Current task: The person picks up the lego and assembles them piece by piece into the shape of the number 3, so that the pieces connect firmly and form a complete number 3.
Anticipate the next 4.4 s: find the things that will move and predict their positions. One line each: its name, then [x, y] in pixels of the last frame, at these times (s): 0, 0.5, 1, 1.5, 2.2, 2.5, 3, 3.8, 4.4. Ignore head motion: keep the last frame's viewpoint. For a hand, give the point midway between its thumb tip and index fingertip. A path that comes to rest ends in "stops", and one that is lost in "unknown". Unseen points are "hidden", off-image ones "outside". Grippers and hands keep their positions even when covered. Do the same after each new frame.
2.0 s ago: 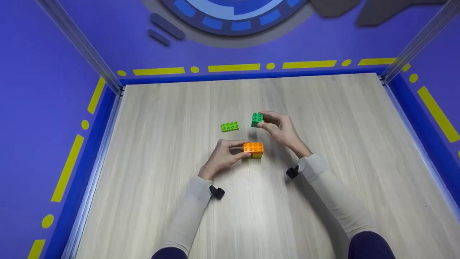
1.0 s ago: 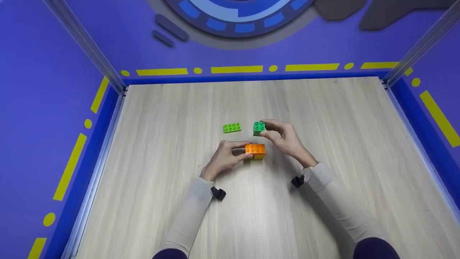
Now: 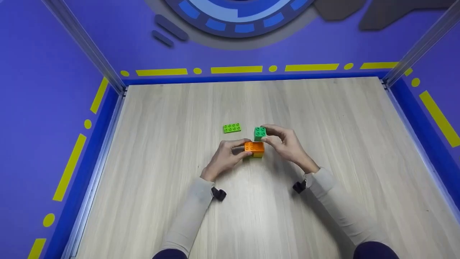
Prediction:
dark green square lego brick: [260, 134] [261, 136] [261, 138] [260, 141] stops
right hand: [263, 136] [264, 138] [263, 140] [263, 143] [263, 145] [263, 145] [263, 145] [264, 145] [261, 148]

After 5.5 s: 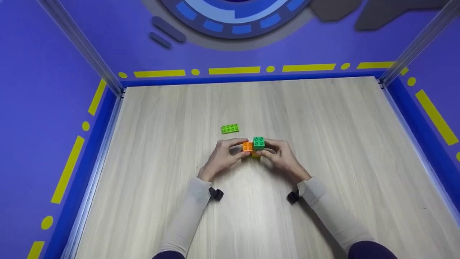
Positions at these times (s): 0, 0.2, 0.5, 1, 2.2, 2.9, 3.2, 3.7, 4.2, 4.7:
left hand: [251, 150] [247, 148] [242, 145] [236, 136] [233, 131] [233, 130] [232, 130] [233, 130] [235, 128] [238, 128]

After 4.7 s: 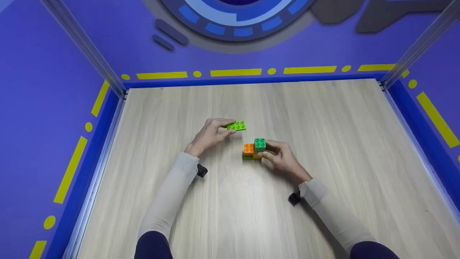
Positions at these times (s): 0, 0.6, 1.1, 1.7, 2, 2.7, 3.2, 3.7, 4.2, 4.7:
lime green flat lego plate: [236, 126] [240, 127] [243, 129] [247, 131] [249, 133] [254, 136] [254, 138] [256, 140] stops
left hand: [239, 129] [243, 129] [246, 132] [249, 135] [252, 137] [256, 140] [256, 142] [257, 145] stops

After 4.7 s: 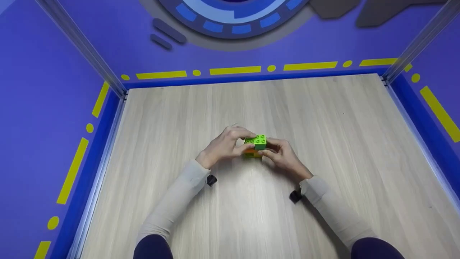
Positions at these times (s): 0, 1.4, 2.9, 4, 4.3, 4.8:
dark green square lego brick: [261, 147] [260, 147] [259, 148] [261, 138] [261, 133] [261, 129]
lime green flat lego plate: [256, 140] [255, 140] [255, 140] [256, 129] [256, 124] [256, 120]
orange, yellow and lime lego stack: [252, 153] [254, 153] [254, 152] [255, 149] [256, 145] [256, 143]
right hand: [260, 148] [265, 142] [265, 145] [265, 143] [265, 138] [265, 136]

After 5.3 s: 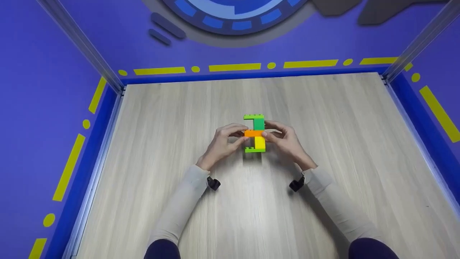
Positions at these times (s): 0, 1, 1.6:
lime green flat lego plate: [254, 117] [250, 124] [249, 125]

